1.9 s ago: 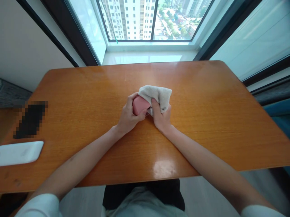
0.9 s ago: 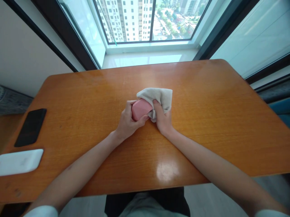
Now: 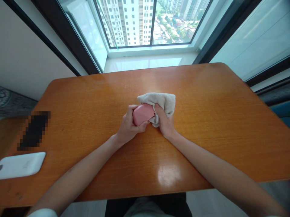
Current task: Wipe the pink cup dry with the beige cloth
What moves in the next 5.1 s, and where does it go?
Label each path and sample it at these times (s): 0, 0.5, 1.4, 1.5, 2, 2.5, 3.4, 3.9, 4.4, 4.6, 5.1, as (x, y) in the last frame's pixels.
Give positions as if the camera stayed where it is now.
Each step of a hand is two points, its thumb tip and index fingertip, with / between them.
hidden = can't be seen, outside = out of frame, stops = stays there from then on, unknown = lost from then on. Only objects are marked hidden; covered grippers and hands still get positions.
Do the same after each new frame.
pink cup: (144, 114) (144, 115) (140, 113) (140, 113) (140, 114) (145, 114) (141, 119) (143, 116) (146, 113) (146, 113) (141, 119)
beige cloth: (160, 104) (160, 104) (159, 105) (159, 105) (159, 105) (163, 105) (147, 112) (159, 107) (162, 103) (162, 103) (156, 112)
left hand: (149, 122)/(140, 109) (149, 123)/(140, 110) (142, 113)/(136, 106) (143, 115)/(137, 107) (145, 117)/(138, 108) (149, 123)/(142, 106) (150, 127)/(139, 115) (150, 124)/(141, 110) stops
right hand: (154, 103)/(151, 112) (153, 103)/(152, 108) (148, 107)/(150, 113) (148, 107)/(151, 113) (149, 108)/(151, 113) (157, 108)/(154, 111) (144, 119)/(142, 104) (155, 108)/(150, 106) (160, 100)/(158, 110) (160, 100)/(159, 111) (152, 116)/(147, 107)

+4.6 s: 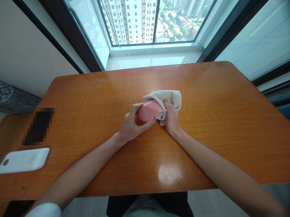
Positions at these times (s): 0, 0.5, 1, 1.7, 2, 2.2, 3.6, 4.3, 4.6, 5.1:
pink cup: (149, 112) (144, 118) (145, 122) (146, 120) (146, 120) (147, 120) (149, 114) stops
beige cloth: (165, 101) (160, 110) (153, 113) (158, 111) (159, 110) (160, 110) (164, 103) (169, 104) (168, 104) (164, 105)
left hand: (154, 122)/(146, 106) (152, 123)/(145, 108) (152, 125)/(146, 114) (154, 125)/(149, 107) (155, 124)/(148, 110) (155, 124)/(148, 110) (155, 124)/(149, 106) (153, 121)/(148, 104) stops
right hand: (164, 98)/(162, 109) (156, 114)/(150, 105) (152, 121)/(146, 106) (154, 114)/(151, 104) (155, 113)/(150, 105) (156, 112)/(151, 104) (162, 99)/(161, 112) (164, 105)/(159, 107) (163, 105)/(158, 109) (162, 104)/(157, 105)

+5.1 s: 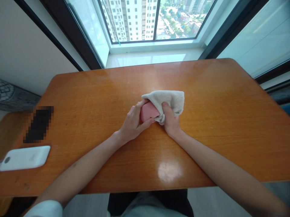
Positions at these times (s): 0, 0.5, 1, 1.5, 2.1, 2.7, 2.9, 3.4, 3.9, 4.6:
pink cup: (150, 112) (150, 110) (150, 109) (151, 109) (151, 109) (148, 110) (147, 108) (149, 107) stops
beige cloth: (165, 102) (166, 101) (166, 101) (168, 101) (169, 101) (166, 103) (166, 102) (169, 101) (171, 100) (171, 99)
left hand: (153, 121)/(149, 100) (152, 118)/(148, 100) (150, 117)/(145, 101) (150, 118)/(144, 105) (151, 119)/(145, 101) (153, 118)/(148, 100) (151, 117)/(145, 101) (149, 116)/(144, 103) (150, 115)/(144, 104) (151, 118)/(147, 106)
right hand: (163, 102)/(158, 103) (165, 99)/(159, 103) (165, 99)/(160, 103) (167, 100)/(161, 101) (167, 100)/(161, 100) (162, 103)/(157, 105) (163, 102)/(157, 102) (167, 101)/(162, 99) (170, 100)/(164, 99) (170, 98)/(164, 98)

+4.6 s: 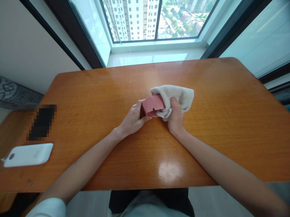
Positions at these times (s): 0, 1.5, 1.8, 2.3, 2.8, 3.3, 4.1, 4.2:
pink cup: (153, 105) (154, 104) (156, 103) (151, 105) (153, 105) (152, 102) (143, 113) (142, 112)
beige cloth: (174, 98) (175, 97) (175, 97) (170, 100) (173, 98) (170, 98) (158, 109) (157, 109)
left hand: (153, 116)/(148, 105) (150, 111)/(148, 98) (147, 111)/(146, 100) (151, 113)/(147, 94) (150, 114)/(148, 99) (143, 112)/(143, 96) (147, 112)/(145, 93) (145, 110)/(145, 95)
right hand: (173, 97)/(166, 97) (175, 95)/(167, 97) (177, 93)/(168, 103) (169, 98)/(164, 98) (172, 97)/(167, 97) (170, 93)/(166, 105) (154, 111)/(150, 103) (153, 113)/(150, 101)

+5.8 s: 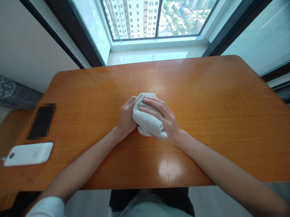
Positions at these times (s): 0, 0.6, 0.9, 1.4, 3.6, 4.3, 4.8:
beige cloth: (149, 116) (147, 118) (147, 121) (146, 124) (143, 121) (146, 117) (145, 117)
right hand: (145, 128)/(139, 111) (144, 133)/(137, 116) (144, 139)/(137, 119) (142, 142)/(135, 122) (140, 141)/(134, 119) (141, 132)/(137, 112) (142, 130)/(139, 110)

